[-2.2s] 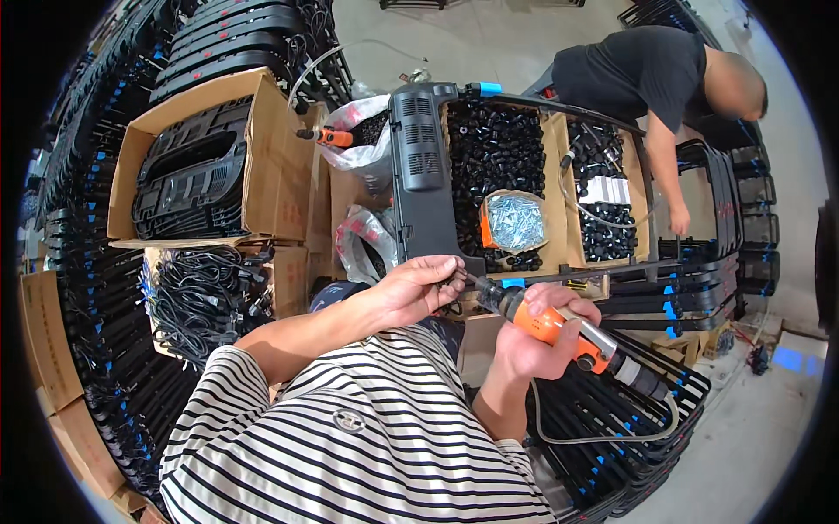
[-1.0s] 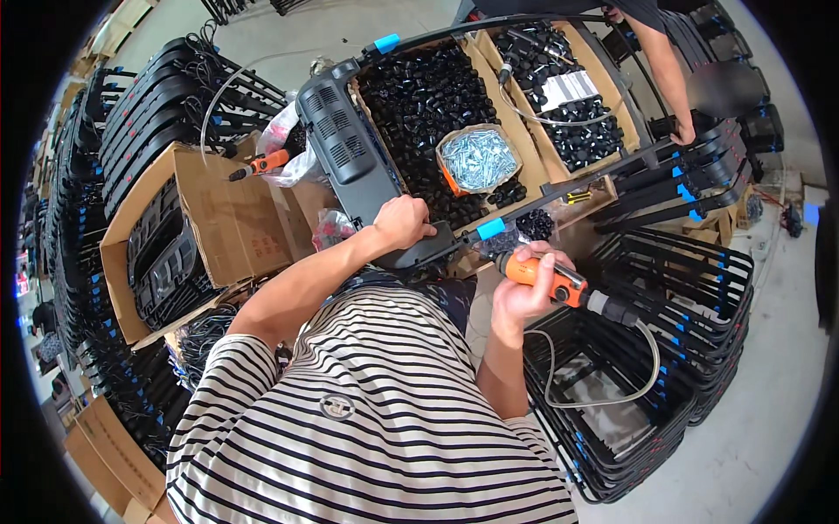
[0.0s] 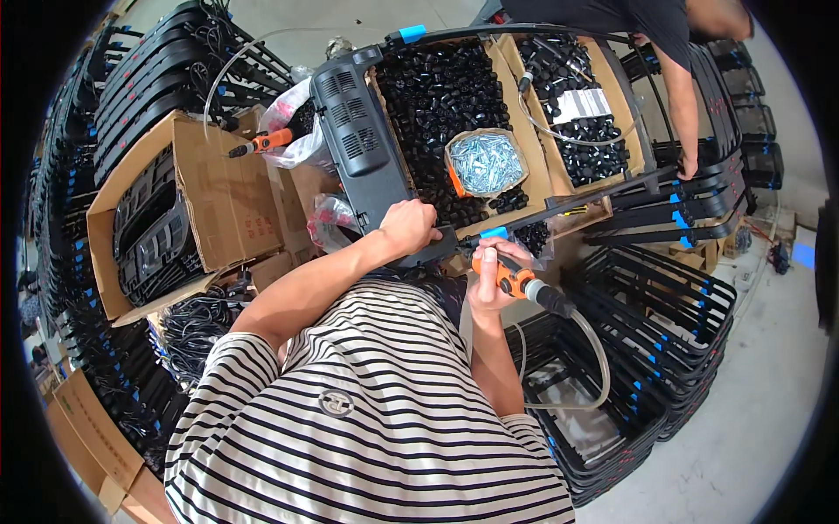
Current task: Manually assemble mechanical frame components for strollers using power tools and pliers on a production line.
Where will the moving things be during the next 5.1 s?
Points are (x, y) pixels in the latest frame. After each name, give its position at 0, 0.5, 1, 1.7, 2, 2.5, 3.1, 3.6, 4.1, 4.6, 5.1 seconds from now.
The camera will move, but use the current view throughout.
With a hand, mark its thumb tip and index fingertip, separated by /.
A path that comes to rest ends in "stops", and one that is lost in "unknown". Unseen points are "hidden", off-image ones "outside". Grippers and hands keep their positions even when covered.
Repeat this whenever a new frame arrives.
orange pneumatic screwdriver: (511, 275) (503, 262) (505, 265) (483, 268) (454, 227) (376, 141) (348, 137) (349, 141) (362, 133) (375, 121) (377, 113)
left hand: (437, 236)/(420, 231) (435, 227)/(425, 225) (405, 256)/(412, 268) (385, 232)/(397, 238) (363, 210)/(375, 213) (340, 191)/(352, 191) (319, 207)/(330, 202) (327, 194)/(338, 191) (321, 156)/(333, 151) (329, 145)/(342, 140) (328, 143)/(341, 137)
right hand: (487, 250)/(503, 246) (475, 243)/(487, 237) (472, 247)/(484, 238) (484, 258)/(471, 233) (455, 206)/(444, 190) (350, 126)/(361, 118) (318, 138)/(328, 127) (323, 139)/(334, 122) (344, 121)/(355, 104) (359, 109)/(368, 90) (367, 104)/(374, 85)

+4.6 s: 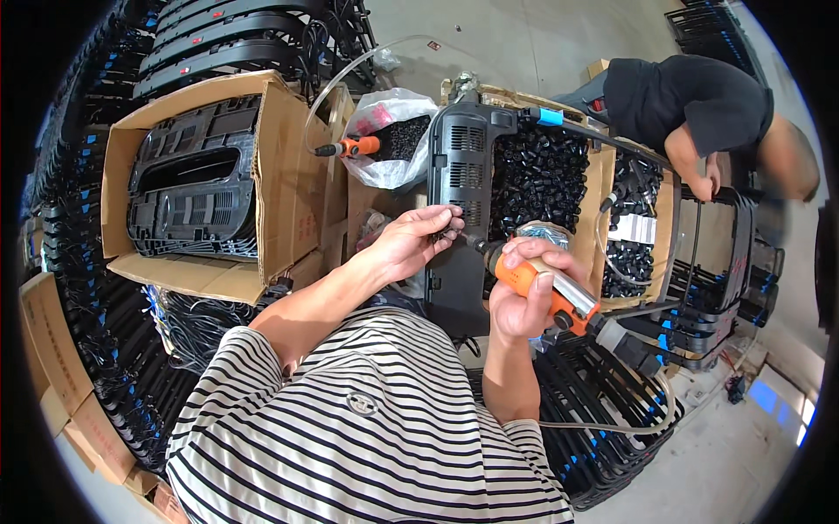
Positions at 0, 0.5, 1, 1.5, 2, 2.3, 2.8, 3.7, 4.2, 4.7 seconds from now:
orange pneumatic screwdriver: (556, 297) (566, 301) (580, 248) (612, 161) (573, 107) (567, 99) (564, 96) (590, 182) (559, 106) (525, 80)
left hand: (445, 212)/(457, 212) (452, 219)/(465, 217) (460, 231)/(471, 227) (434, 214)/(444, 218) (415, 211)/(420, 225) (421, 200)/(427, 214) (444, 184)/(450, 194) (471, 161)/(478, 165) (447, 171)/(460, 180) (406, 191)/(411, 207)
right hand: (548, 277)/(557, 253) (564, 290)/(569, 263) (588, 221)/(574, 213) (612, 135)/(602, 132) (560, 83)/(568, 87) (548, 80)/(557, 84) (545, 77)/(555, 80) (588, 158)/(579, 153) (545, 81)/(552, 84) (504, 59)/(516, 63)

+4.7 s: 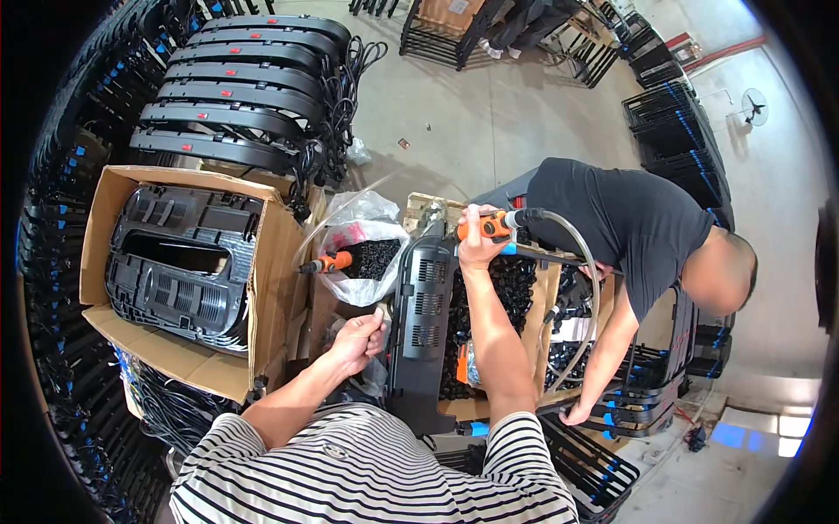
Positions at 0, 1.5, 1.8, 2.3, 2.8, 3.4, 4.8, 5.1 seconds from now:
orange pneumatic screwdriver: (489, 225) (486, 299) (459, 264) (447, 267) (444, 264) (484, 386) (461, 468) (448, 454)
left hand: (377, 314)/(381, 329) (402, 297)/(412, 305) (366, 321)/(377, 323) (371, 331)/(381, 339) (362, 345)/(375, 352) (378, 377)/(385, 379) (391, 420)/(399, 425) (363, 404)/(375, 408)
right hand: (474, 205)/(484, 208) (476, 274)/(476, 274) (440, 243)/(448, 241) (424, 250)/(434, 246) (423, 247)/(432, 245) (470, 367)/(472, 358) (455, 456)/(448, 447) (433, 441)/(435, 433)

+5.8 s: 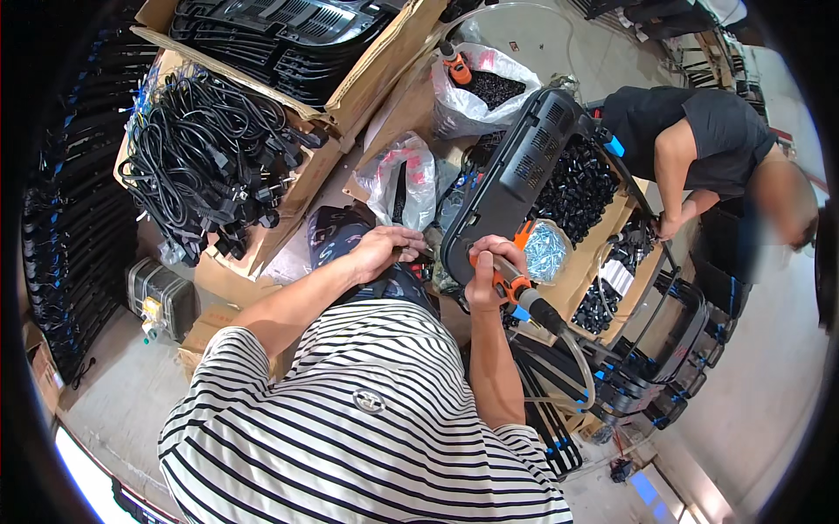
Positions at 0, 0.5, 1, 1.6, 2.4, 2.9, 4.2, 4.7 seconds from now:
orange pneumatic screwdriver: (509, 282) (510, 267) (509, 260) (538, 354) (512, 340) (510, 326) (458, 400) (458, 407)
left hand: (413, 236)/(422, 237) (424, 249)/(428, 257) (437, 252)/(442, 256) (457, 278)/(462, 283) (437, 268)/(433, 274) (453, 260)/(435, 256) (531, 257)/(528, 245) (528, 247)/(528, 238)
right hand: (485, 250)/(497, 245) (488, 243)/(499, 237) (486, 236)/(495, 231) (531, 335)/(535, 322) (500, 312)/(510, 306) (496, 299)/(507, 296) (463, 383)/(462, 385) (464, 392)/(465, 397)

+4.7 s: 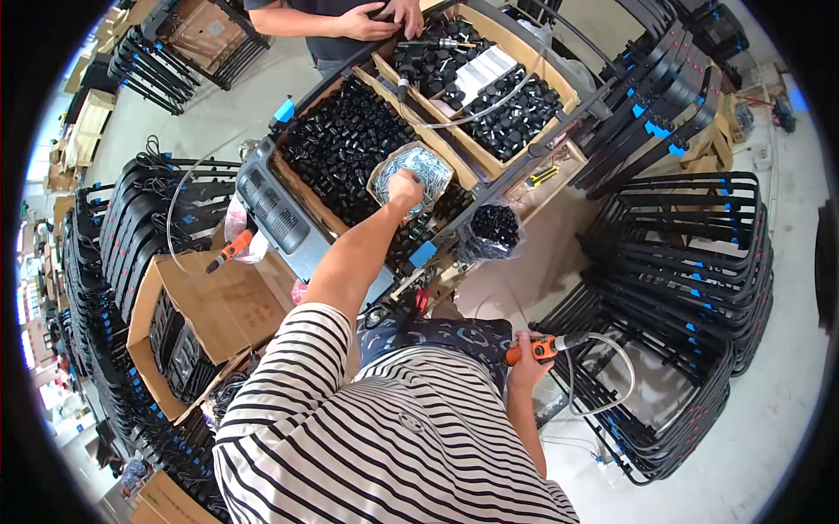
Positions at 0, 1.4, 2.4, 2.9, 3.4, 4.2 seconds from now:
orange pneumatic screwdriver: (537, 348) (460, 265) (439, 245) (372, 239) (366, 243) (373, 257)
silver bolts: hidden (429, 254) (399, 233) (338, 239) hidden hidden
left hand: (422, 184)/(415, 181) (341, 164)/(334, 151) (324, 162)/(332, 153) (319, 241)/(328, 222) (264, 216)/(259, 216) (271, 236)/(270, 232)
right hand: (523, 334)/(532, 334) (430, 263)/(443, 257) (406, 245)/(419, 239) (346, 246)/(355, 241) (339, 250)/(349, 240) (347, 265)/(355, 255)

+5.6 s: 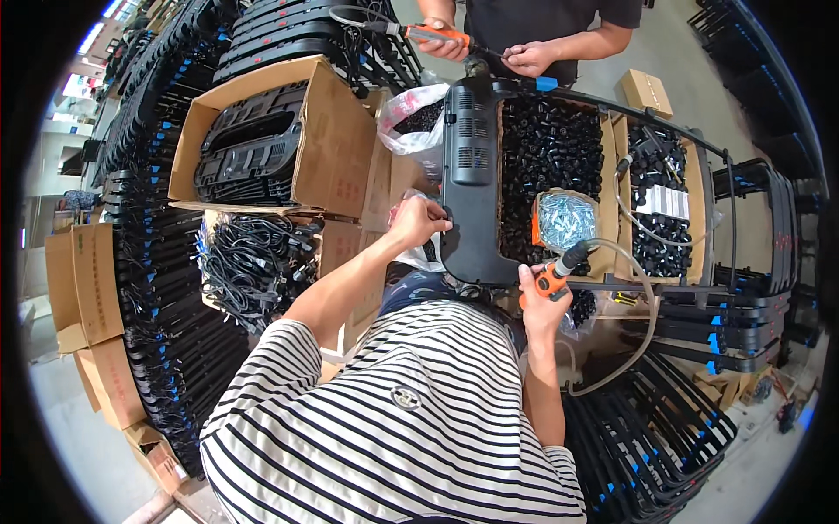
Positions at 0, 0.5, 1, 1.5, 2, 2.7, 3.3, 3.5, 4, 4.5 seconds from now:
orange pneumatic screwdriver: (548, 280) (558, 289) (549, 338) (542, 340) (552, 336) (598, 318) (549, 288) (549, 280) (545, 257) (504, 222)
left hand: (447, 225)/(440, 216) (450, 233)/(445, 214) (418, 128)/(417, 121) (431, 131)/(430, 131) (401, 123)/(407, 119) (449, 215)/(459, 212) (460, 235)/(470, 232) (460, 232)/(470, 229) (456, 226)/(465, 223) (437, 230)/(448, 236)
right hand: (523, 268)/(532, 272) (539, 275)/(545, 278) (542, 316)/(548, 321) (540, 322)/(544, 326) (548, 315)/(552, 319) (610, 303)/(594, 287) (553, 274)/(542, 251) (554, 263)/(542, 243) (544, 239)/(540, 221) (487, 198)/(492, 192)

